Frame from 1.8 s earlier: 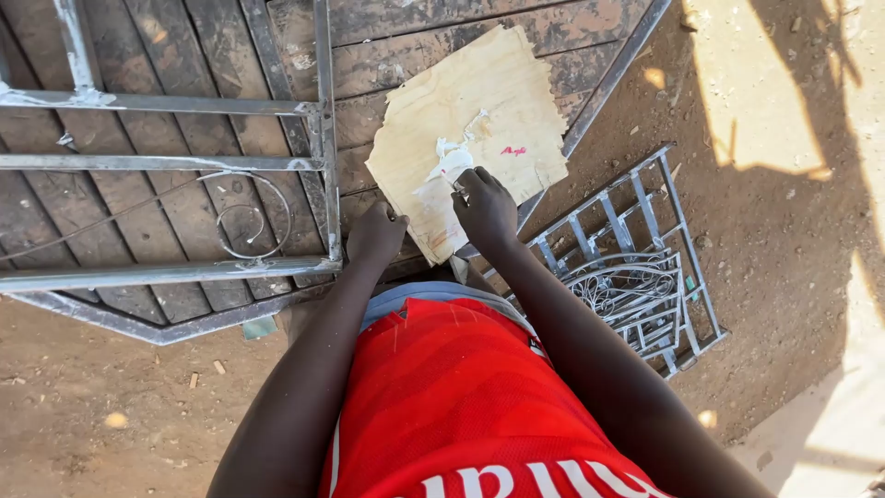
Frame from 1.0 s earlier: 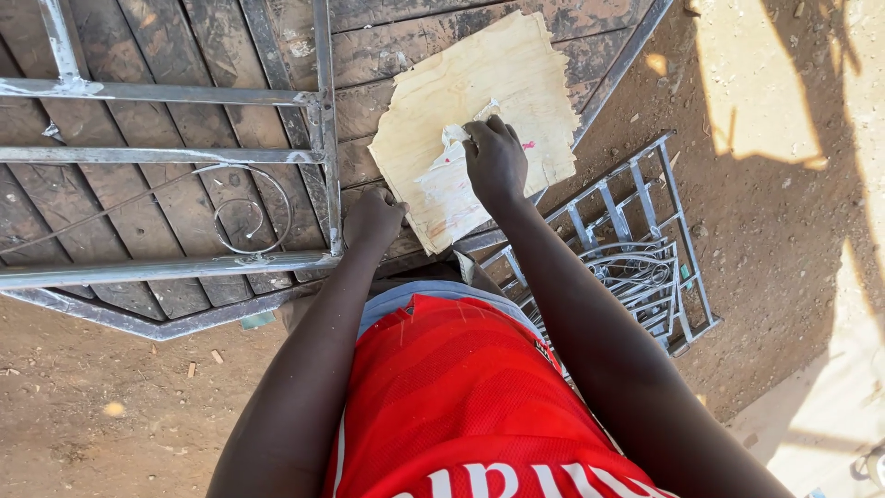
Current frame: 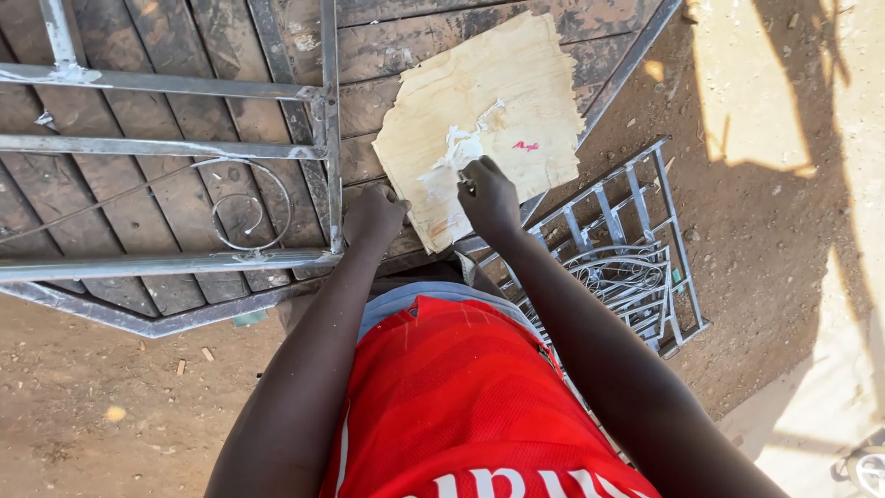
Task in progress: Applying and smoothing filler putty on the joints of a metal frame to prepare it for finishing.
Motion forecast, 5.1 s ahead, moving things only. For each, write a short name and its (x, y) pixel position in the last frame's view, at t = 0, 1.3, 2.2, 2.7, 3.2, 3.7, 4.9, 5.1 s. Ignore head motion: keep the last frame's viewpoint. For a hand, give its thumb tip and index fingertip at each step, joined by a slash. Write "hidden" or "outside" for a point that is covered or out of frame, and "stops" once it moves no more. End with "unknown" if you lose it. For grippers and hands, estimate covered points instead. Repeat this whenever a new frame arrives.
small putty scraper: (465, 174) (456, 165) (474, 178) (468, 170) (472, 171) (468, 158) stops
right hand: (459, 187)/(463, 177) (463, 178)/(461, 174) (472, 190)/(481, 173) (463, 187)/(468, 180) (469, 181)/(474, 190) (464, 168)/(463, 184) (455, 178)/(467, 174) (467, 171)/(473, 173)

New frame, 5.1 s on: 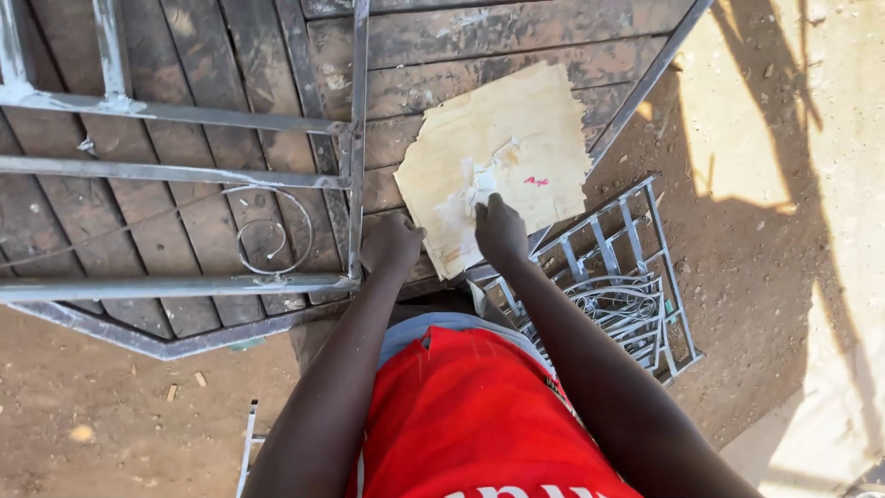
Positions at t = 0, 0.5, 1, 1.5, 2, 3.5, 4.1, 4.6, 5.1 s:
plywood mixing board: (494, 166) (487, 171) (511, 174) (507, 175) (517, 184) (553, 203) (543, 178) (551, 187) (551, 194)
small putty scraper: (485, 192) (493, 210) (538, 230) (543, 261) (559, 290) (637, 218) (612, 303) (598, 324) (599, 315)
left hand: (418, 232)/(415, 238) (426, 229)/(412, 224) (455, 200)/(427, 202) (446, 189)/(422, 190) (470, 201)/(423, 194) (488, 258)/(476, 240) (468, 242)/(441, 231) (477, 260)/(439, 237) (475, 268)/(445, 250)
right hand: (479, 205)/(484, 207) (494, 220)/(490, 209) (548, 254)/(556, 249) (549, 297)/(548, 289) (575, 308)/(573, 291) (645, 235)/(656, 218) (626, 313)/(625, 295) (621, 336)/(616, 319) (619, 325)/(616, 306)

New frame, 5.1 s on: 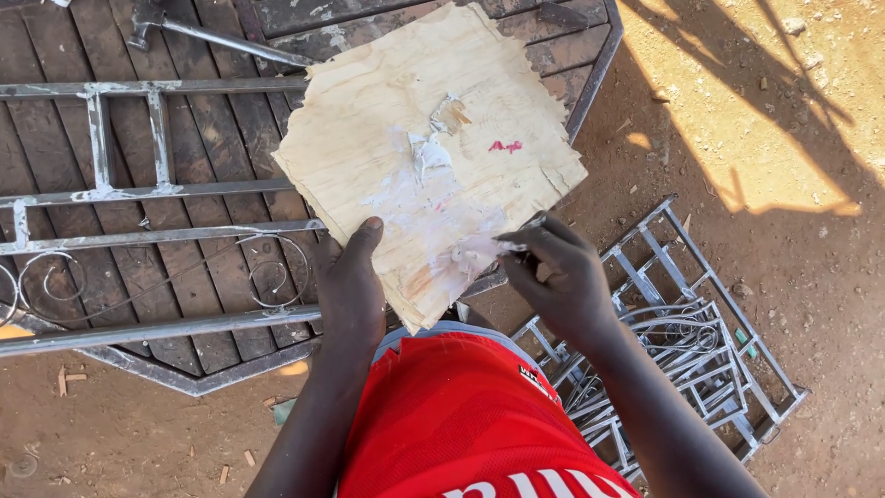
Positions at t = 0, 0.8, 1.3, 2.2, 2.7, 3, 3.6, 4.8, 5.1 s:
plywood mixing board: (429, 159) (410, 148) (398, 158) (416, 164) (422, 181) (417, 176) (407, 184) (404, 178) (394, 180)
small putty scraper: (487, 248) (501, 245) (485, 267) (503, 253) (477, 284) (489, 265) (486, 277) (498, 255) (493, 269)
left hand: (371, 220)/(361, 221) (359, 226)/(352, 217) (354, 233)/(339, 222) (370, 235)/(348, 233) (386, 228)/(364, 228) (368, 240)/(353, 237) (357, 257)/(342, 251) (344, 245)/(333, 237) (339, 247)/(326, 236)
right hand: (507, 254)/(499, 237) (512, 258)/(510, 245) (495, 287)/(494, 272) (519, 263)/(516, 254) (495, 289)/(489, 278) (495, 280)/(497, 270) (506, 285)/(504, 274) (512, 274)/(509, 262) (497, 288)/(494, 279)

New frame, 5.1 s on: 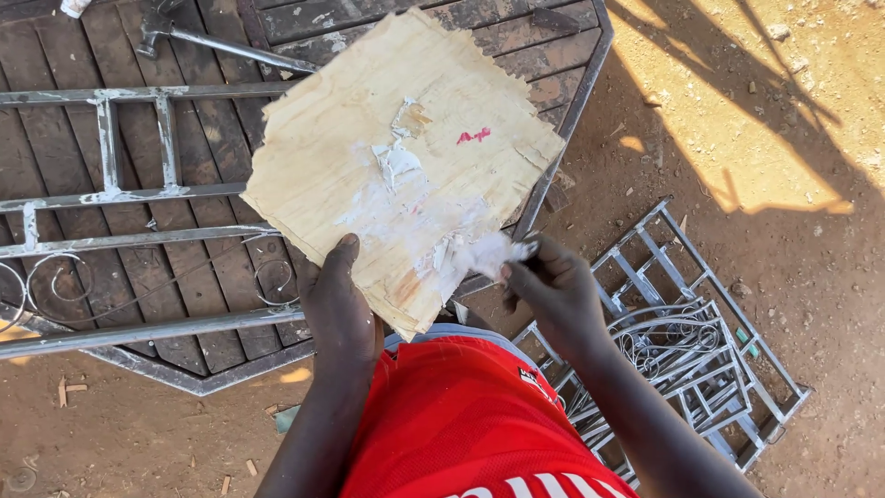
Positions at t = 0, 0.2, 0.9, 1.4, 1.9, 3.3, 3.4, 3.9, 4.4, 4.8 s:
plywood mixing board: (402, 165) (400, 159) (405, 188) (409, 167) (415, 170) (421, 151) (422, 154) (459, 202) (471, 204) (472, 197)
small putty scraper: (499, 252) (499, 244) (464, 295) (492, 250) (483, 263) (489, 170) (490, 177) (494, 229) stops
left hand: (351, 228)/(337, 221) (352, 236)/(340, 224) (347, 239)/(337, 237) (350, 240)/(339, 235) (350, 239)/(345, 225) (348, 219)/(341, 209) (351, 231)/(346, 224) (417, 228)/(415, 237) (426, 273)/(408, 274) (325, 296)/(334, 294)
right hand: (503, 270)/(500, 262) (508, 262)/(505, 258) (483, 305)/(479, 323) (497, 272)/(498, 261) (494, 267)/(498, 275) (481, 286)/(463, 245) (480, 283)/(459, 247) (494, 308)/(484, 279) (492, 296)/(489, 273) (422, 275)/(410, 246)

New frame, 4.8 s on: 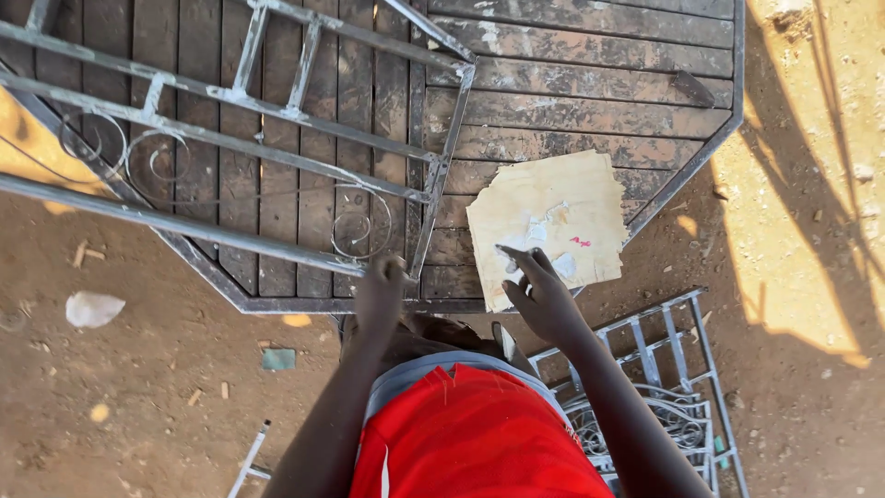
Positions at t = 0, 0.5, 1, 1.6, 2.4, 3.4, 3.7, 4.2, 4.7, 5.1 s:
left hand: (398, 264)/(401, 264) (366, 197)/(327, 186) (368, 192)/(327, 184) (369, 194)/(333, 189) stops
right hand: (509, 282)/(505, 250) (469, 233)/(464, 200) (449, 213)/(437, 187) (446, 212)/(433, 201) (429, 228)/(408, 203) (460, 181)/(441, 156) (461, 178)/(446, 153) (461, 179)/(441, 153) (467, 184)/(440, 166) (455, 193)/(443, 185)

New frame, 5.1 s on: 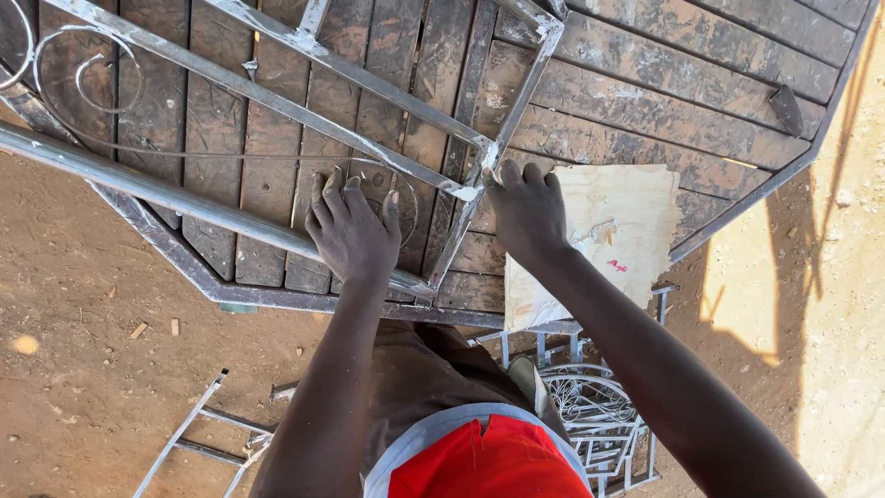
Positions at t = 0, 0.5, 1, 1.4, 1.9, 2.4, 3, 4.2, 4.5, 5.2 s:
right hand: (506, 207)/(492, 192) (511, 198)/(489, 167) (503, 209)/(483, 193) (511, 212)/(488, 184) (599, 294)/(600, 257) (556, 347)/(562, 313) (584, 320)/(589, 290) (505, 180)/(508, 149) (501, 173)/(499, 139) (508, 170)/(502, 143)

